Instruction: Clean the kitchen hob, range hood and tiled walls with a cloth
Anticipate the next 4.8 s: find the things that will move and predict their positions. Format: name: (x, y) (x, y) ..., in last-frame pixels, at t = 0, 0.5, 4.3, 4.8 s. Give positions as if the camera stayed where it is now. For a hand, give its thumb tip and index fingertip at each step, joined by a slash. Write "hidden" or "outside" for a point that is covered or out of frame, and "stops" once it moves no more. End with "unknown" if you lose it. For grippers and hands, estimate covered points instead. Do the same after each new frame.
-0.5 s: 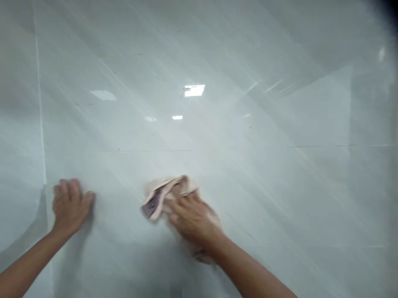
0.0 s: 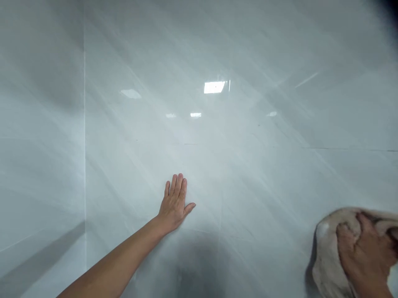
beige cleaning cloth: (339, 244) (223, 120) (377, 133) (357, 64)
left hand: (192, 202)/(186, 180) (190, 207)/(187, 185) (209, 172)/(218, 156) (213, 172)/(221, 156)
right hand: (338, 219)/(356, 207) (205, 117)/(204, 115) (371, 91)/(365, 73) (372, 36)/(380, 22)

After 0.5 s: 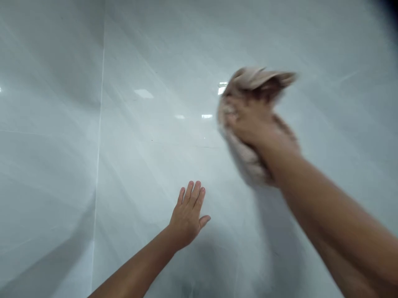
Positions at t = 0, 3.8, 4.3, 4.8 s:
beige cleaning cloth: (252, 120) outside outside (187, 115)
left hand: (206, 215)/(204, 190) (230, 178)/(242, 161) (235, 178)/(246, 162) (204, 194)/(211, 181)
right hand: (231, 116)/(228, 114) outside outside (171, 119)/(167, 108)

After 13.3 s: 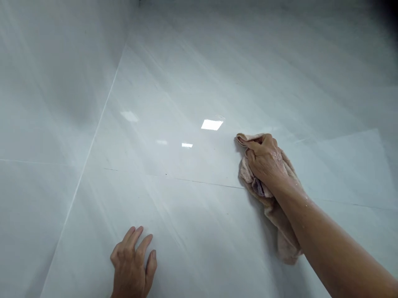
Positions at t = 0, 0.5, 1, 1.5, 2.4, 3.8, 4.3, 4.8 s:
beige cleaning cloth: hidden (268, 196) (270, 207) (259, 151) (249, 170) (272, 204) (272, 190) (273, 171)
left hand: (147, 247)/(150, 238) (149, 249)/(152, 238) (149, 249)/(152, 238) (150, 251)/(152, 239) (187, 135)/(184, 118) (212, 113)/(213, 117) (210, 112)/(213, 115) (195, 136)/(193, 121)

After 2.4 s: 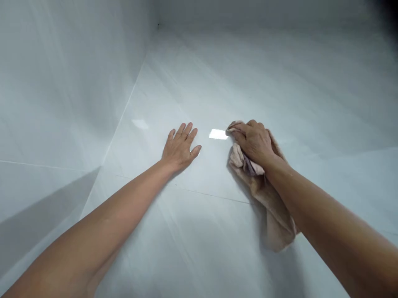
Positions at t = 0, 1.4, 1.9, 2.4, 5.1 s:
beige cleaning cloth: (264, 186) (292, 226) (291, 210) (291, 189) (131, 194)
left hand: (199, 146)/(196, 130) (224, 126)/(225, 130) (222, 125)/(225, 128) (208, 147)/(205, 133) (210, 184)/(191, 162)
right hand: (234, 132)/(229, 130) (259, 177)/(247, 173) (255, 151)/(246, 145) (256, 142)/(250, 130) unknown

